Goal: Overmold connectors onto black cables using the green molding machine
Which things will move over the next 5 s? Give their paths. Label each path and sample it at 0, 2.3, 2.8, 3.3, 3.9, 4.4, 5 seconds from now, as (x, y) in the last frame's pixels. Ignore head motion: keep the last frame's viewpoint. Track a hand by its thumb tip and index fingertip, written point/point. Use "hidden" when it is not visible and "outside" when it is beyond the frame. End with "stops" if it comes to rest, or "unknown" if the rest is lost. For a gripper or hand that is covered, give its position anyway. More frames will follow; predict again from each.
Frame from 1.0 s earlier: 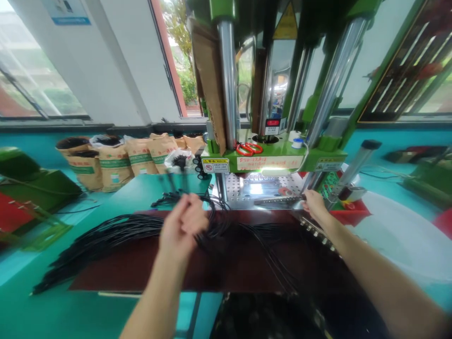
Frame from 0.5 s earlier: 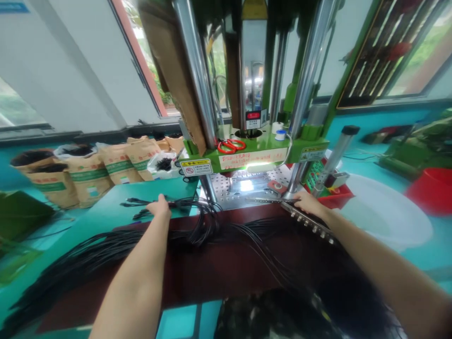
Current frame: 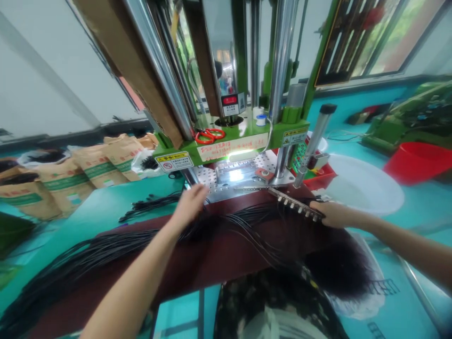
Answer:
bunch of black cables with connectors: (258, 235) (252, 196) (253, 197) (252, 195) (254, 194) stops
right hand: (329, 219)/(318, 217) (251, 166)/(251, 168) (249, 164)/(249, 165) (243, 164)/(242, 165) (242, 163)/(240, 163) (247, 166)/(246, 167) (242, 168)/(240, 167)

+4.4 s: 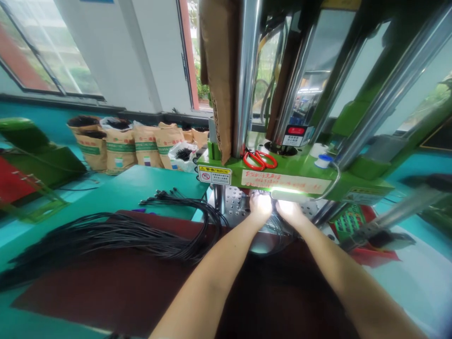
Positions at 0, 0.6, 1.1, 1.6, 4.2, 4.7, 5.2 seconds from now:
bunch of black cables with connectors: (278, 237) (279, 234) (279, 238) (281, 239) (283, 257) stops
right hand: (280, 200)/(277, 200) (273, 201)/(270, 198) (269, 201)/(267, 197) (276, 202)/(275, 200) unknown

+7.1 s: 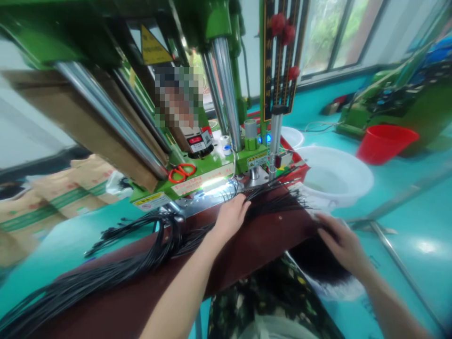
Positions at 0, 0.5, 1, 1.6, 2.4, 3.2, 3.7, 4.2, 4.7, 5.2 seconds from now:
bunch of black cables with connectors: (247, 199) (262, 213) (263, 210) (258, 231) (262, 264) (264, 258) (239, 287) (216, 316) (255, 273) (264, 277)
left hand: (247, 203)/(245, 203) (253, 214)/(254, 207) (252, 207)/(252, 208) (254, 232)/(257, 234) (275, 257)/(277, 270) (279, 244)/(273, 242) (250, 283)/(253, 277) unknown
right hand: (317, 229)/(312, 214) (290, 199)/(286, 187) (286, 199)/(282, 197) (287, 201)/(276, 198) (270, 209)/(257, 205) (265, 226)/(259, 224) (245, 245)/(246, 246) (269, 206)/(270, 207) (271, 233)/(273, 237) (258, 219)/(243, 217)

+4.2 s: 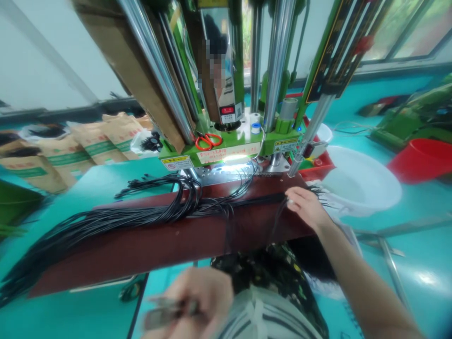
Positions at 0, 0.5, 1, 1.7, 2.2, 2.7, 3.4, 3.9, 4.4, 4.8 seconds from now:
metal connector fixture bar: hidden hidden hidden hidden (267, 184) (284, 191) (283, 191) (286, 193) (278, 194) (282, 197)
bunch of black cables with connectors: (222, 273) (269, 249) (276, 254) (263, 245) (262, 248) (266, 257) (268, 257) (268, 260) (265, 260) (259, 258)
right hand: (290, 194)/(289, 195) (292, 218)/(292, 222) (282, 202)/(264, 197) (274, 178)/(268, 171) (278, 189)/(276, 190) (296, 202)/(290, 207) (294, 206)/(288, 199) (297, 205)/(292, 198) (292, 210)/(286, 201) (293, 207)/(287, 201)

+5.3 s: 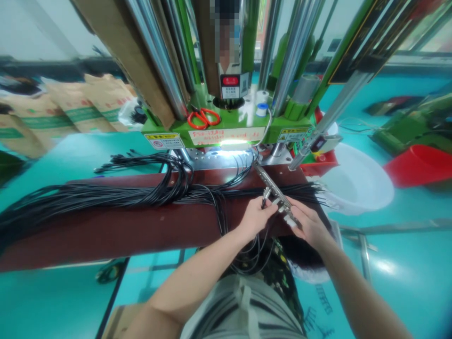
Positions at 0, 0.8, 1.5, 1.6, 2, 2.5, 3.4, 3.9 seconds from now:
metal connector fixture bar: (278, 195) (275, 194) (270, 196) (272, 196) (269, 196) (264, 199) (260, 201) (268, 206)
left hand: (280, 204)/(269, 209) (271, 198)/(266, 208) (265, 194)/(262, 206) (257, 189)/(258, 200) (262, 193)/(257, 202) (252, 191)/(253, 205) (252, 195)/(244, 210) (249, 192)/(250, 205)
right hand: (289, 206)/(281, 197) (289, 207)/(281, 199) (286, 209)/(279, 201) (288, 209)/(280, 200) (287, 209)/(278, 201) (285, 213)/(276, 203) (285, 213)/(275, 206) (291, 216)/(281, 207)

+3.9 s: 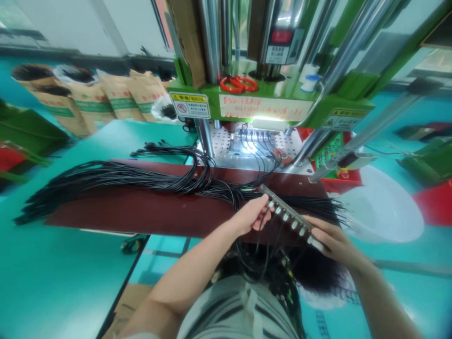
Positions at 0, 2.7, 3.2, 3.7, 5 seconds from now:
metal connector fixture bar: (254, 131) hidden hidden hidden (266, 168)
metal connector fixture bar: (290, 213) (272, 178) stops
bunch of black cables with connectors: (261, 175) (265, 166) (262, 161) (273, 175) (198, 163)
bunch of black cables with connectors: (260, 266) (250, 212) stops
left hand: (271, 197)/(269, 209) (266, 149)/(269, 150) (264, 138)/(277, 141) (278, 150)/(280, 154) (177, 138)/(170, 146)

